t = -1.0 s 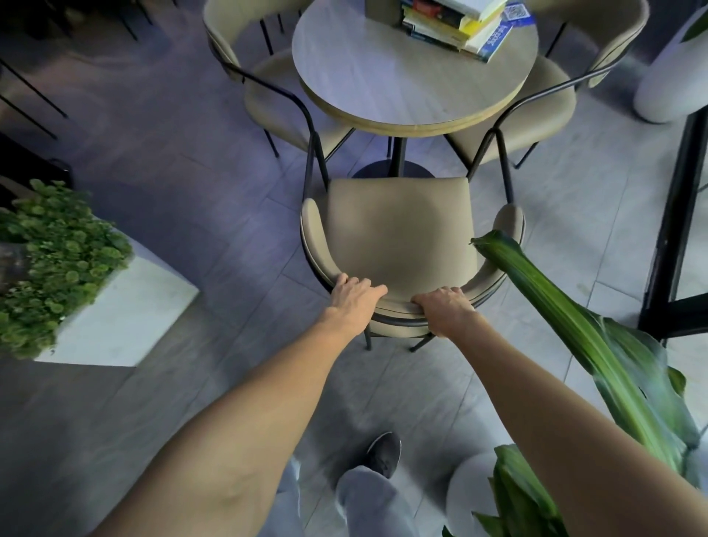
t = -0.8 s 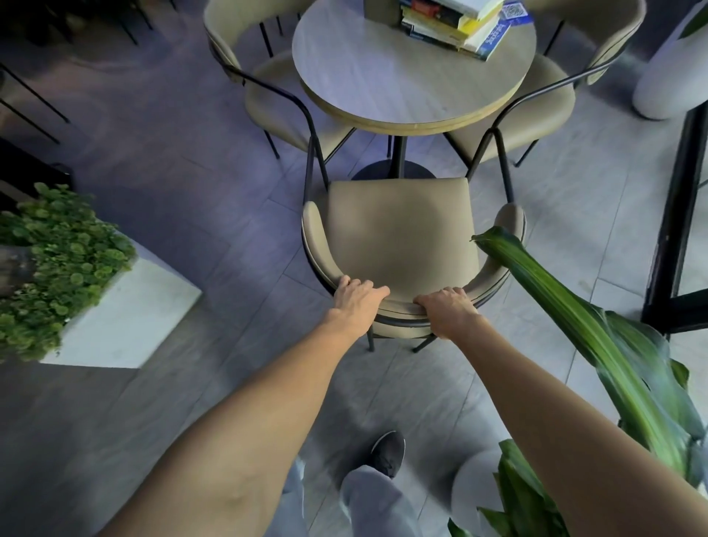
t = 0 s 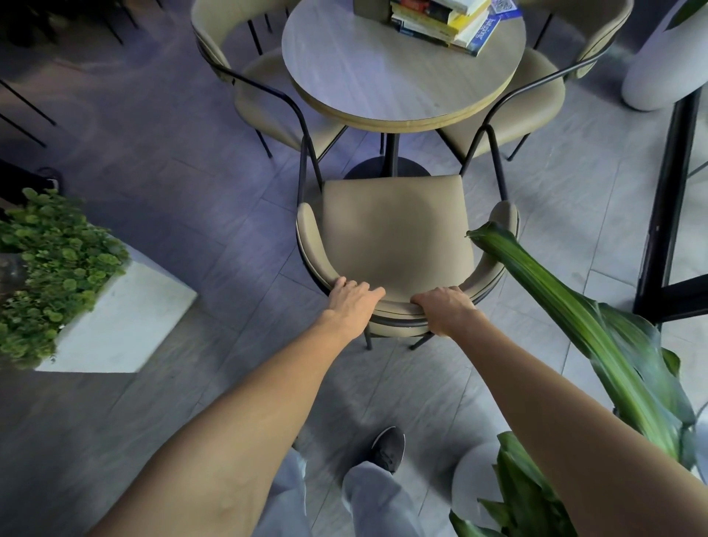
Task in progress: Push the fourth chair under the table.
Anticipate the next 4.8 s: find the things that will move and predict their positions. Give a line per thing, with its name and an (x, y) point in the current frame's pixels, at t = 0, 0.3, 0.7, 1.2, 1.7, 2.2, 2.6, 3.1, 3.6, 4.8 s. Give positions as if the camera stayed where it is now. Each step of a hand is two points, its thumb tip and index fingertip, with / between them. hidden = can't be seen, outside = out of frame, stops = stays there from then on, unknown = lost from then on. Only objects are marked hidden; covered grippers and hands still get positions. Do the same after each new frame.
beige padded chair with black metal frame: (531, 91) (531, 91) (531, 91) (531, 91) (531, 91) (531, 91) (531, 91) (531, 91) (531, 91) (505, 71)
left hand: (353, 304)/(375, 294) (356, 286)/(376, 280) (367, 171)/(380, 153) (467, 29)/(476, 10) outside outside outside outside outside outside
right hand: (435, 312)/(418, 308) (409, 289)/(404, 260) (413, 190)/(410, 158) (519, 52)/(508, 23) outside outside outside outside outside outside

